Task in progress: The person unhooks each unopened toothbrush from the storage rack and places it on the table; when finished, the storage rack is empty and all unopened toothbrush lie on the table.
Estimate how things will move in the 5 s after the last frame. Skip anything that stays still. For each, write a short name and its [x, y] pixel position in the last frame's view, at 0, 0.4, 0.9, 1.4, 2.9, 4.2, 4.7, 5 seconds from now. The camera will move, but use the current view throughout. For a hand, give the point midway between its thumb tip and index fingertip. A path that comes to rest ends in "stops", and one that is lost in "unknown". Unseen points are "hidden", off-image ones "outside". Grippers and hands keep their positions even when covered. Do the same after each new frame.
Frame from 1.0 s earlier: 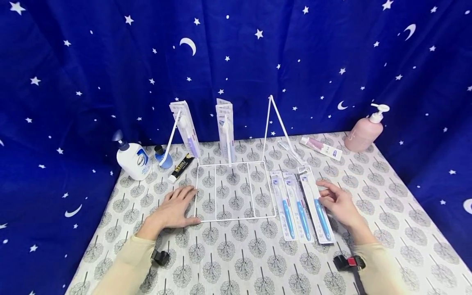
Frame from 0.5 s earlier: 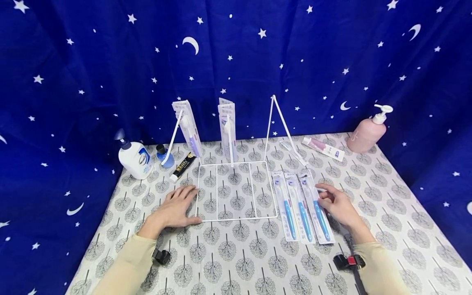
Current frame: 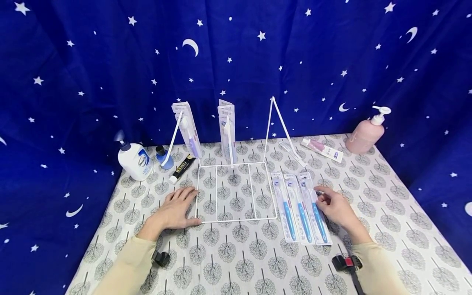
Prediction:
packaged blue toothbrush: [315, 208] [315, 208] [313, 208] [305, 192] stops
packaged blue toothbrush: [228, 138] [228, 138] [228, 138] [228, 138] [228, 138] [228, 140] [228, 144] [228, 151]
right hand: [324, 195] [325, 194] [325, 196] [325, 194] [263, 156] [239, 134] stops

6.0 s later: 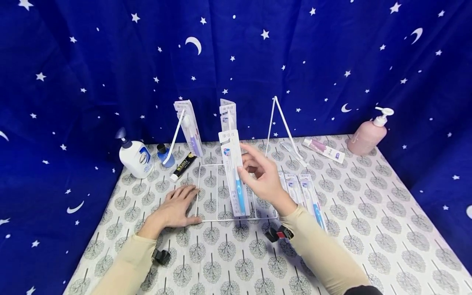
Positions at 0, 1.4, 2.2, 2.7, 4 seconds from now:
packaged blue toothbrush: [235, 173] [244, 206] [260, 216] [311, 208] [335, 198]
right hand: [248, 158] [255, 185] [271, 193] [321, 175] [343, 175]

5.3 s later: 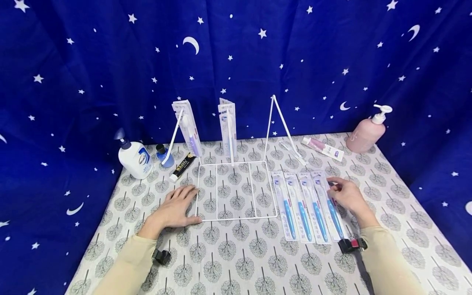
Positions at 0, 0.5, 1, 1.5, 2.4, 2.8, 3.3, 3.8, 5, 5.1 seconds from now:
packaged blue toothbrush: [228, 133] [228, 133] [228, 133] [228, 133] [228, 133] [228, 133] [228, 133] [227, 134] [229, 145] [230, 147]
right hand: [336, 186] [339, 188] [337, 185] [315, 172] [273, 149] [261, 140] [247, 130] [242, 128] [243, 138] [243, 137]

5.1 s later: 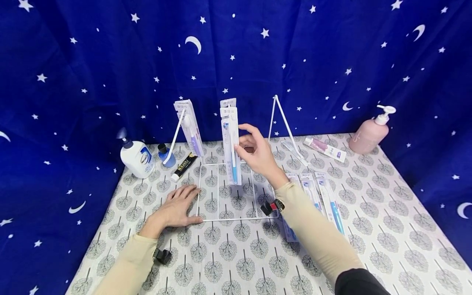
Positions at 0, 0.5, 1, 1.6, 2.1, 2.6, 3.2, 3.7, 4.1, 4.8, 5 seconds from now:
packaged blue toothbrush: [232, 147] [234, 156] [236, 166] [238, 180] [241, 190] [245, 201] [256, 206] [305, 198] [331, 189] [335, 187] [338, 189]
right hand: [245, 137] [247, 145] [249, 153] [252, 166] [253, 176] [257, 186] [273, 191] [322, 184] [349, 175] stops

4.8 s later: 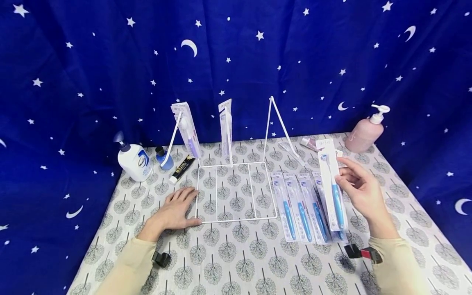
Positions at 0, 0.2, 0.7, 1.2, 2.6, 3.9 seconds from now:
packaged blue toothbrush: [332, 185] [335, 188] [340, 194] [344, 203] [343, 206] [339, 202]
right hand: [346, 169] [347, 171] [350, 176] [352, 184] [354, 190] [296, 158]

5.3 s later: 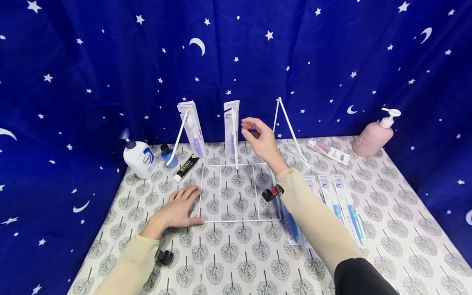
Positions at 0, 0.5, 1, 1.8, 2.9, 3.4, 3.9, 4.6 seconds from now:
packaged purple toothbrush: [232, 129] [232, 129] [232, 130] [233, 136] [237, 150] [239, 158] [241, 167] [243, 182]
right hand: [250, 126] [247, 126] [244, 127] [246, 128] [249, 139] [252, 146] [253, 154] [257, 168]

